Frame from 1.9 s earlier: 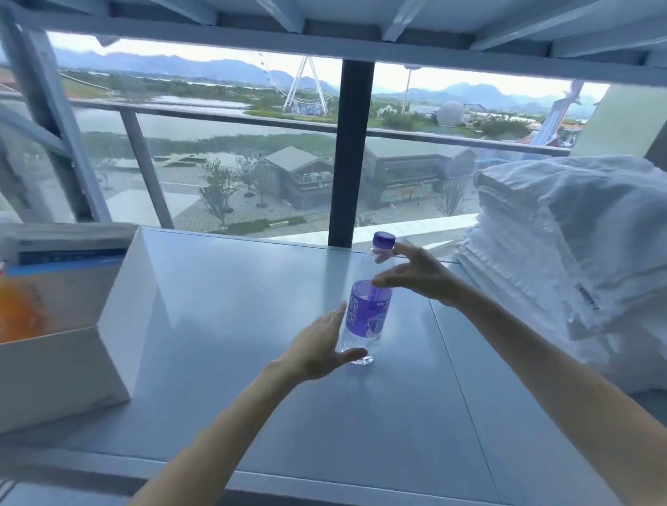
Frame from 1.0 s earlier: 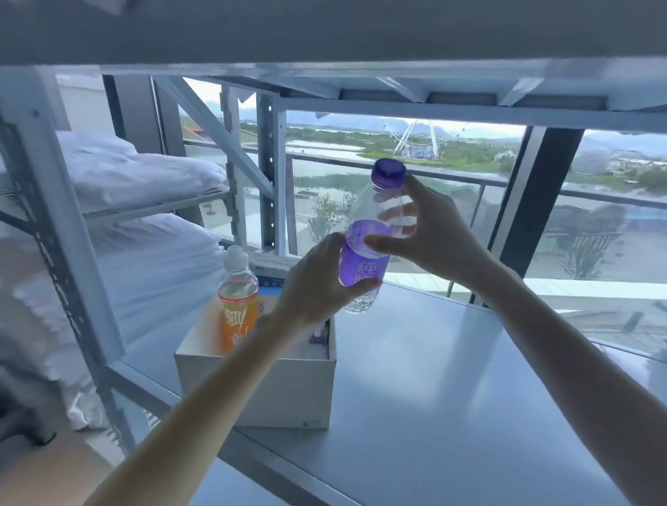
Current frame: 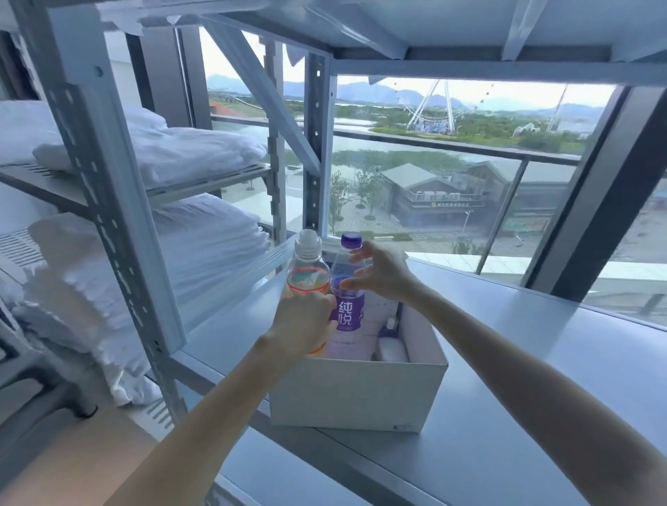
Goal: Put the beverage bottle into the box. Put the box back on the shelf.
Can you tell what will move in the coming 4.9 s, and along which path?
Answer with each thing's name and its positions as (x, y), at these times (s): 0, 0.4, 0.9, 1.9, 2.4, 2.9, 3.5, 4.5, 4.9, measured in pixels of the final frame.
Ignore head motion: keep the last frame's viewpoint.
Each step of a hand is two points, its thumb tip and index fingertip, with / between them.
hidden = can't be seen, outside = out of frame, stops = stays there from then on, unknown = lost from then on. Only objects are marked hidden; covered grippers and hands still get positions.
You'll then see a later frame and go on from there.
white cardboard box: (356, 365) (356, 365) (381, 365) (404, 374) (429, 385) (435, 382) (422, 369) hidden hidden
left hand: (342, 311)/(332, 306) (316, 362)/(300, 366) (370, 395)/(344, 401) (426, 425)/(387, 402) (466, 436)/(475, 430) (382, 424)/(396, 397) (385, 447)/(393, 411) unknown
right hand: (341, 286)/(352, 256) (358, 359)/(364, 337) (426, 379)/(435, 385) (458, 453)/(480, 429) (546, 456)/(569, 474) (475, 461)/(499, 450) (489, 453)/(523, 444) unknown

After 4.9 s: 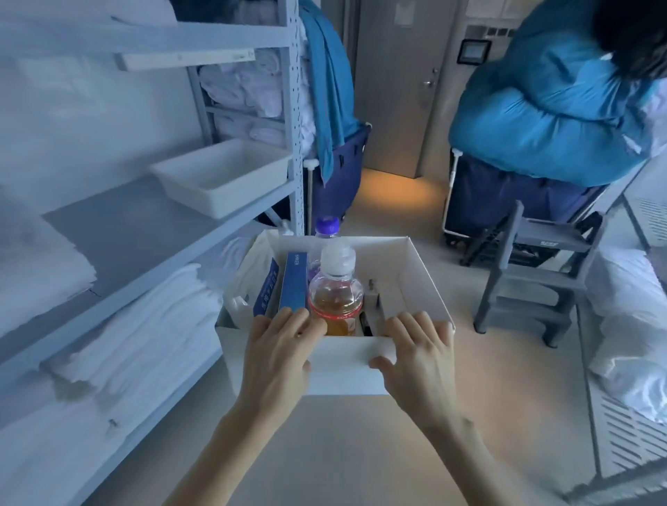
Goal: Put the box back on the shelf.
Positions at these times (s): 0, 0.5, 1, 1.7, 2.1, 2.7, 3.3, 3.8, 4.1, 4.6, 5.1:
white cardboard box: (333, 316) (271, 264) (279, 196) (250, 148) (232, 139) (225, 151) (223, 168) (217, 170) stops
left hand: (291, 380)/(309, 344) (252, 310)/(257, 281) (276, 232)/(275, 206) (248, 173)/(245, 148) (227, 163)/(227, 139) (229, 169)/(223, 151) (230, 187)/(228, 175) (218, 179)/(216, 173) (218, 176)/(215, 170) (216, 176)/(211, 170) (241, 169)/(238, 172)
right hand: (378, 368)/(393, 344) (310, 300)/(315, 275) (310, 217)/(314, 197) (272, 163)/(274, 146) (255, 149)/(256, 134) (245, 156)/(241, 142) (247, 173)/(243, 166) (240, 174)/(236, 169) (244, 177)/(239, 168) (239, 173)/(237, 169) (252, 160)/(250, 166)

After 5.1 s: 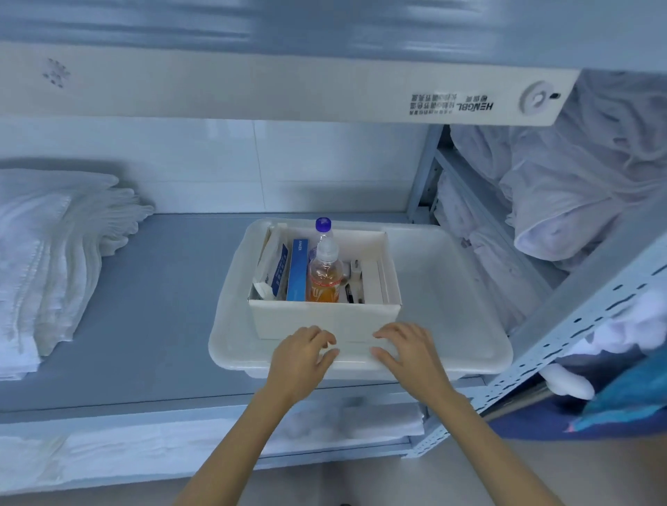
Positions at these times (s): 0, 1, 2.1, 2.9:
left hand: (337, 344)/(332, 341) (350, 373)/(341, 365) (310, 352)/(314, 321) outside
right hand: (371, 344)/(375, 337) (386, 369)/(387, 359) (404, 371)/(410, 327) outside/(481, 503)

